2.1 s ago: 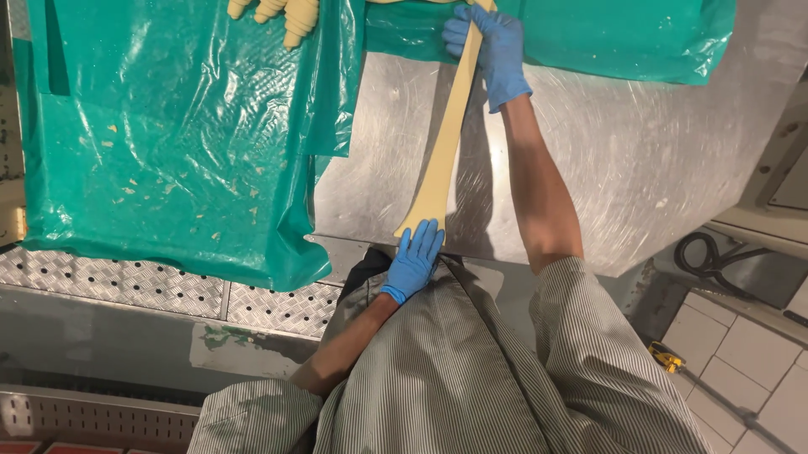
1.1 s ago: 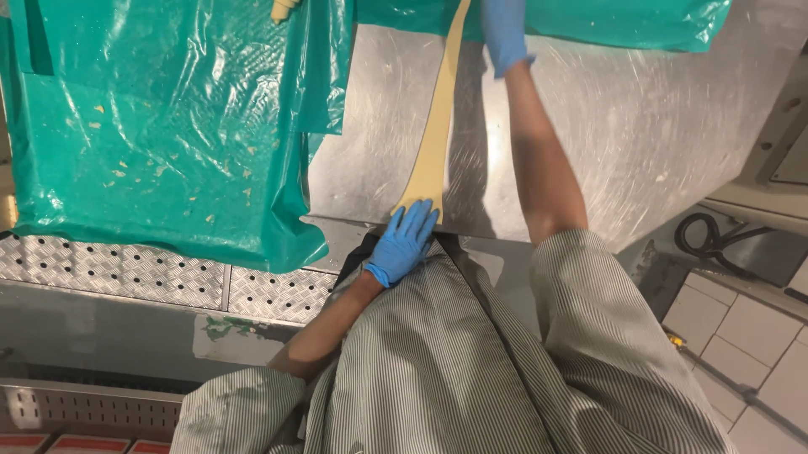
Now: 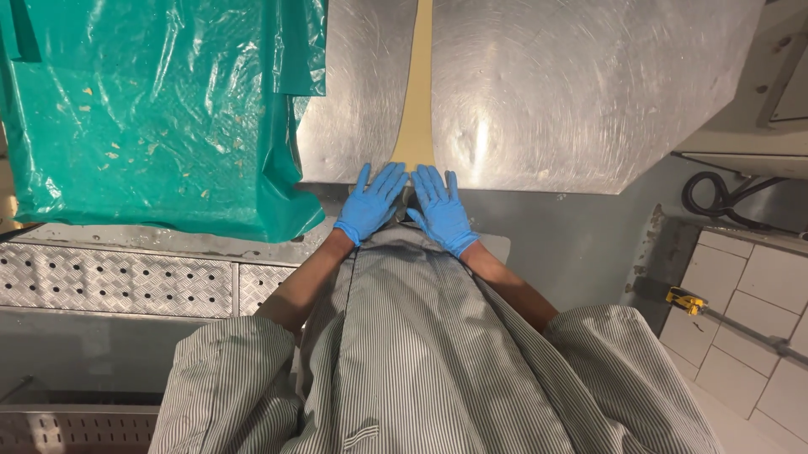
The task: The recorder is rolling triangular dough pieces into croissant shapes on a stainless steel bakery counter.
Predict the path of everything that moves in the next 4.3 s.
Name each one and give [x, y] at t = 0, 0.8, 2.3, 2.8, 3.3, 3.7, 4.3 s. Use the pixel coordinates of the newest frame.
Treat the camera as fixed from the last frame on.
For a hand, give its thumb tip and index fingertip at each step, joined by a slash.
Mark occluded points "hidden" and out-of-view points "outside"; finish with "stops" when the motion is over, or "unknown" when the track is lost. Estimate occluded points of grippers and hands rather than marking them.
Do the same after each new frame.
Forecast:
croissant dough piece: [415, 111] [419, 114] [416, 131] [406, 130] [395, 137] [394, 129] [393, 124]
left hand: [395, 207]/[405, 173] [407, 204]/[410, 156] [404, 164]/[409, 152] [394, 171]/[399, 151] [389, 173]/[389, 149] [388, 162]/[390, 139] [391, 133]/[393, 104]
right hand: [408, 211]/[415, 172] [408, 198]/[418, 160] [419, 172]/[420, 153] [409, 171]/[409, 152] [398, 172]/[400, 152] [395, 165]/[399, 140] [390, 150]/[399, 92]

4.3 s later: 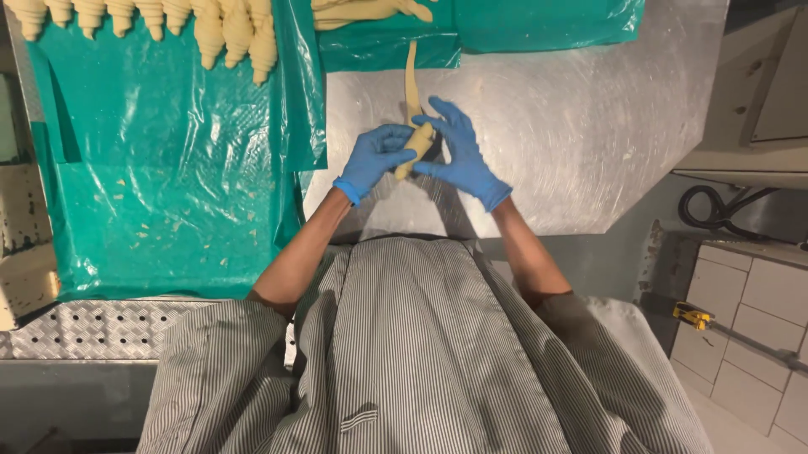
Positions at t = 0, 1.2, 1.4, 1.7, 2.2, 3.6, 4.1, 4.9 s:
croissant dough piece: [415, 148] [435, 154] [434, 153] [439, 153] [443, 152] [438, 149] [442, 147] [437, 140]
left hand: [413, 156]/[413, 131] [425, 165]/[432, 136] [428, 164]/[436, 134] [431, 165]/[441, 136] [429, 156]/[444, 133] [432, 155]/[443, 128] [435, 155]/[444, 125] [429, 149]/[435, 121]
right hand: [414, 169]/[420, 118] [460, 160]/[477, 154] [457, 159]/[475, 151] [459, 159]/[475, 154] [465, 153]/[479, 149] [460, 147]/[473, 144] [466, 141]/[477, 139] [459, 130]/[463, 118]

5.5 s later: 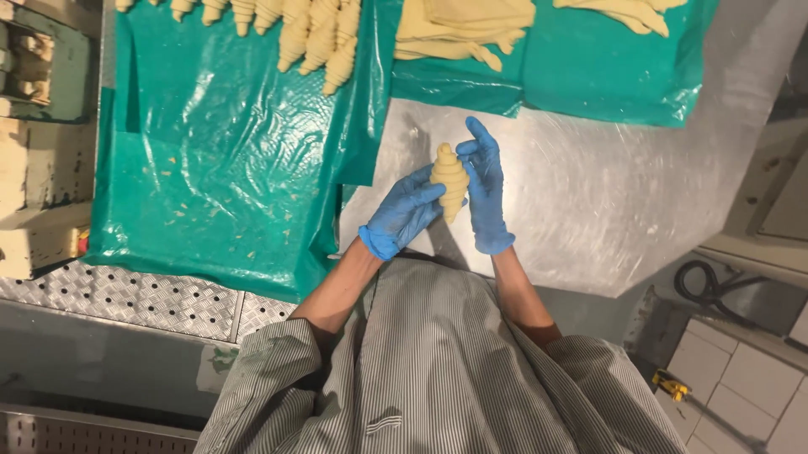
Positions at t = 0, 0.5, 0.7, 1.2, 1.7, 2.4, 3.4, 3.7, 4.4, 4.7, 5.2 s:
croissant dough piece: [448, 180] [281, 37] [266, 5] [269, 37] [257, 40] stops
croissant dough piece: [627, 11] [627, 11] [627, 11] [627, 11] [627, 11] outside [464, 139] [432, 210] [434, 214] [436, 213] [443, 201]
left hand: [437, 186]/[451, 162] [289, 45]/[275, 18] [273, 18]/outside [276, 42]/outside [322, 76]/[316, 67] [436, 183]/[445, 159] [438, 174]/[460, 154] [414, 224]/[432, 221] [428, 277]/[424, 271] [433, 276]/[443, 239] [436, 279]/[442, 240]
right hand: [457, 162]/[473, 123] [489, 140]/[506, 118] [501, 137]/[518, 116] [559, 33]/[576, 13] outside outside [493, 174]/[493, 152] [447, 261]/[448, 242] [444, 191]/[435, 184] [446, 187]/[439, 181] [461, 153]/[453, 155]

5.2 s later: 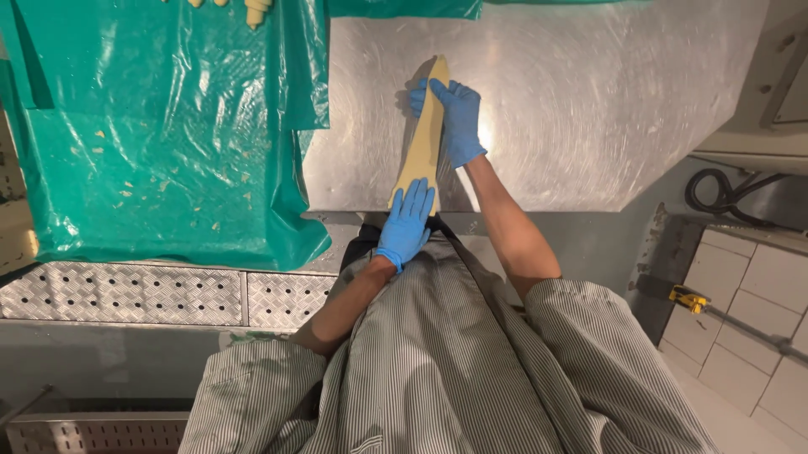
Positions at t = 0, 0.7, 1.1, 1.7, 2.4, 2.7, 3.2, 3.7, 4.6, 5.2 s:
croissant dough piece: [424, 141] [434, 111] [434, 110] [438, 136] [427, 139] [428, 138] [425, 136] [427, 135] [424, 144] [426, 149]
left hand: [428, 229]/[428, 187] [429, 230]/[430, 191] [427, 225]/[432, 193] [406, 239]/[406, 203] [405, 234]/[416, 202] [407, 227]/[419, 191] [410, 230]/[420, 191] [416, 229]/[421, 187] [413, 194]/[421, 179] [413, 191]/[421, 176]
right hand: [432, 81]/[424, 85] outside outside [460, 178]/[459, 153] [415, 230]/[428, 199] [414, 223]/[429, 190] [414, 224]/[426, 190] [419, 220]/[430, 187] [427, 198]/[429, 180] [427, 195]/[430, 178]

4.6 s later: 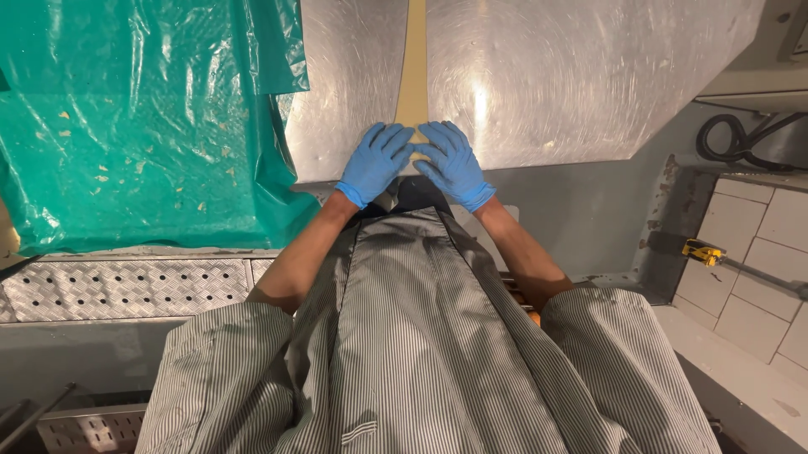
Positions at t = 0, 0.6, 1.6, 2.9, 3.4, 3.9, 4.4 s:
croissant dough piece: [413, 107] [414, 112] [416, 99] [401, 139] [430, 153] [442, 154] [437, 155]
left hand: [402, 162]/[410, 145] [402, 158]/[409, 141] [409, 136]/[415, 112] [384, 158]/[384, 113] [418, 176]/[422, 134] [422, 172]/[432, 129] [424, 176]/[432, 127]
right hand: [416, 164]/[417, 145] [416, 160]/[418, 141] [417, 138]/[421, 114] [421, 151]/[435, 134] [448, 163]/[465, 150] [464, 166]/[479, 152] [463, 165]/[478, 152]

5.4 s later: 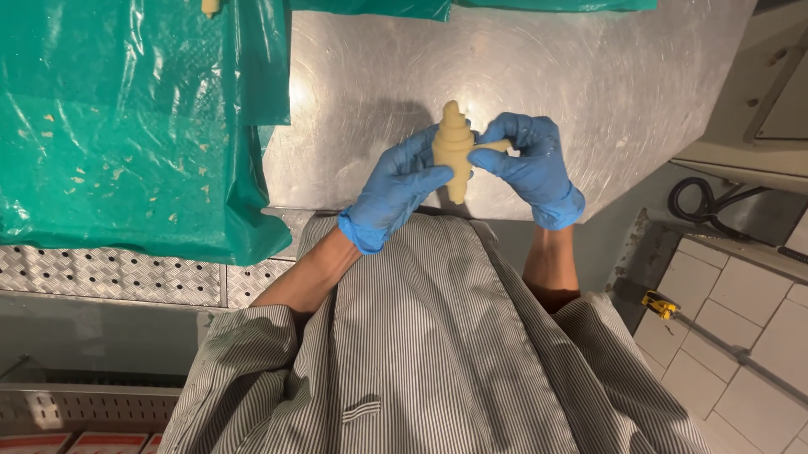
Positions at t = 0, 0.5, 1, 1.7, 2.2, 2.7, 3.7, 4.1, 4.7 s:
croissant dough piece: [453, 150] [449, 150] [413, 127] outside outside outside stops
left hand: [445, 171]/[451, 129] [447, 166]/[450, 124] [424, 152]/[417, 109] [172, 6]/outside outside outside outside outside outside
right hand: [473, 158]/[482, 151] [471, 155]/[478, 152] [441, 133]/[456, 131] [302, 42]/[298, 6] outside outside outside outside outside

